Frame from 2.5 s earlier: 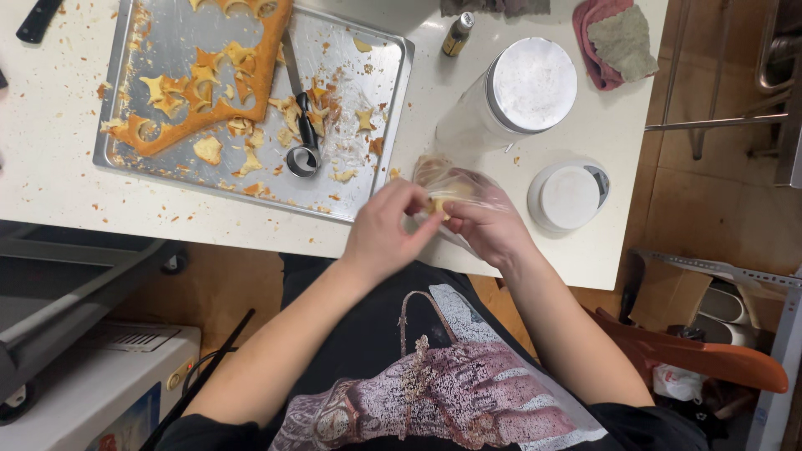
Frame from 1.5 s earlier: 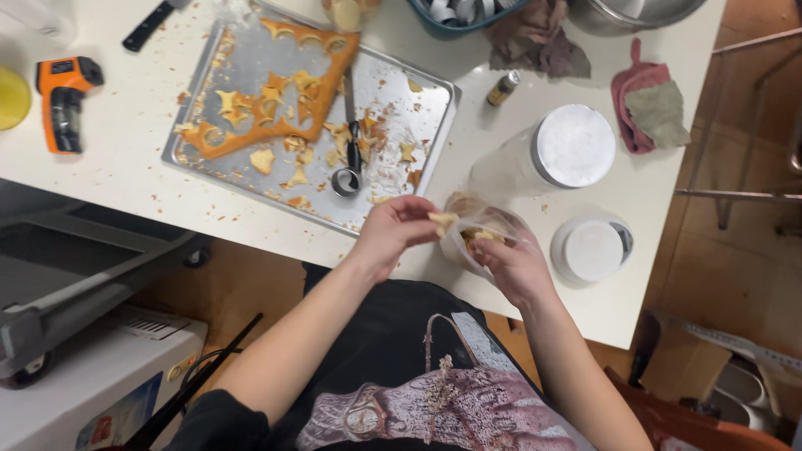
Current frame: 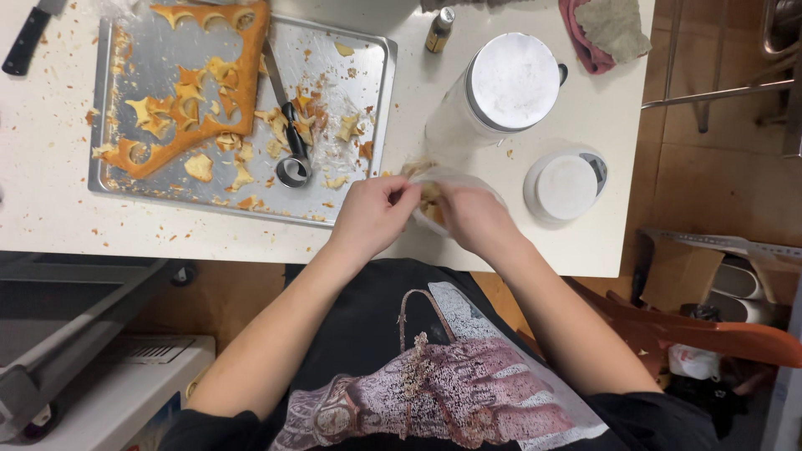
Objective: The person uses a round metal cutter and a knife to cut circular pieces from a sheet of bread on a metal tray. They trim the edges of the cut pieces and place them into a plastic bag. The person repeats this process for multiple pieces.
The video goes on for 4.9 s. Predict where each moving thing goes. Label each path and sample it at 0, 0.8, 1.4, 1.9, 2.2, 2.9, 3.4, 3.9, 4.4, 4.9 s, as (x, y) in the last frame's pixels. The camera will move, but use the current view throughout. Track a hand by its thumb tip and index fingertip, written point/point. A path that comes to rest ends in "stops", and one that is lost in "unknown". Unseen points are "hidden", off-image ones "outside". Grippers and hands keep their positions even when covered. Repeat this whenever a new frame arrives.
clear plastic bag of bread pieces: (446, 198) (443, 191) (447, 196) (447, 198) (446, 192) (447, 194) (428, 207) (432, 211) (433, 198) (416, 186)
left hand: (416, 188)/(412, 202) (412, 188)/(405, 201) (421, 218)/(413, 227) (425, 219)/(415, 227) (425, 224)/(416, 234) (426, 222)/(417, 231) (390, 183)/(387, 169) (410, 195)/(416, 199) (388, 175)/(434, 184) (374, 171)/(428, 177)
right hand: (440, 198)/(430, 186) (457, 199)/(446, 186) (426, 192)/(436, 189) (416, 207)/(417, 184) (412, 197)/(418, 175) (416, 200)/(423, 179) (435, 201)/(440, 187) (425, 208)/(437, 193) (427, 194)/(442, 159) (441, 179)/(440, 147)

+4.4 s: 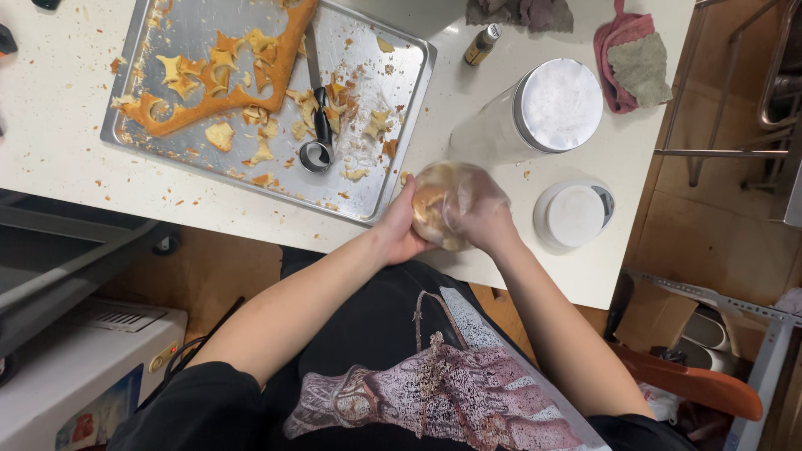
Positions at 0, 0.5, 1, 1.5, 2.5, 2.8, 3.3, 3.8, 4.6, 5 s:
clear plastic bag of bread pieces: (449, 204) (437, 190) (411, 137) (434, 143) (486, 224) (470, 225) (478, 215) (497, 197) (509, 245) (499, 249)
crescent-shaped brown crust scrap: hidden hidden hidden (411, 3) (411, 3) (411, 3) (411, 3) (425, 9) (403, 118) (403, 118)
left hand: (409, 176)/(450, 191) (397, 169)/(447, 183) (409, 173)/(419, 189) (419, 99)/(404, 70) (430, 264)/(425, 255) (428, 265)/(431, 255) (411, 70)/(408, 59) (410, 28)/(408, 26) (446, 203)/(443, 211) (440, 210)/(436, 219)
right hand: (445, 199)/(464, 168) (464, 187)/(465, 156) (471, 188)/(462, 167) (476, 186)/(475, 167) (504, 247)/(515, 239) (473, 255)/(483, 230) (492, 235)/(497, 233) (506, 240)/(515, 237) (493, 253)/(513, 227) (513, 247)/(515, 225)

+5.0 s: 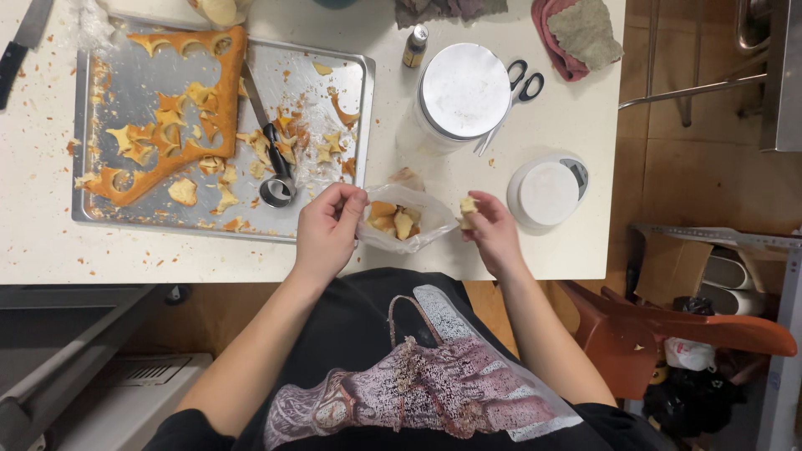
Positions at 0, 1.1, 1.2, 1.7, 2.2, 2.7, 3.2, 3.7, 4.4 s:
clear plastic bag of bread pieces: (403, 217) (368, 226) (368, 226) (368, 226) (368, 226) (368, 226) (368, 226) (368, 226) (382, 218)
pale cut bread piece: (467, 208) (414, 209) (412, 211) (413, 221) (407, 222) (402, 220) (404, 222) (418, 218) hidden
left hand: (364, 195)/(367, 205) (400, 222)/(397, 215) (397, 219)/(395, 214) (331, 163)/(325, 151) (378, 222)/(372, 203) (374, 218)/(375, 203) (395, 243)/(387, 221) (338, 187)/(328, 165) (374, 226)/(364, 241)
right hand: (468, 216)/(467, 194) (414, 214)/(408, 205) (415, 214)/(409, 209) (409, 224)/(404, 217) (414, 210)/(399, 207) (413, 222)/(402, 206) (414, 232)/(407, 212) (419, 226)/(415, 212) (416, 240)/(412, 225)

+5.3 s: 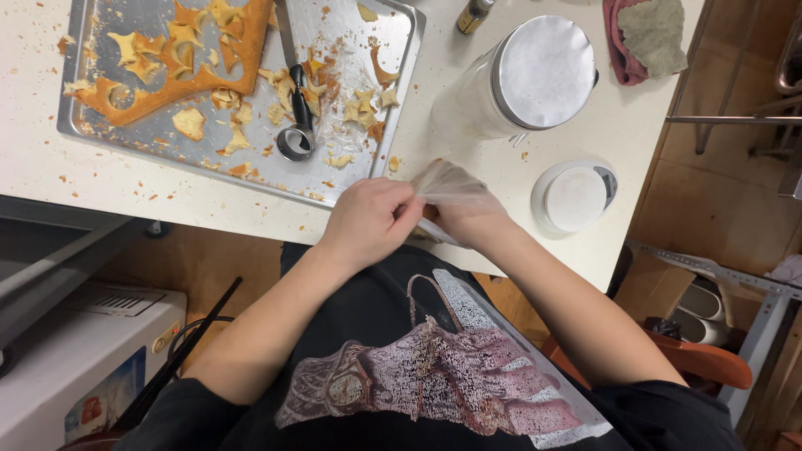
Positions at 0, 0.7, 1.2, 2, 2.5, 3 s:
right hand: (420, 214)/(427, 195) (442, 201)/(439, 188) (437, 213)/(436, 198) (442, 211)/(434, 211) (440, 221)/(432, 213) (441, 214)/(437, 197)

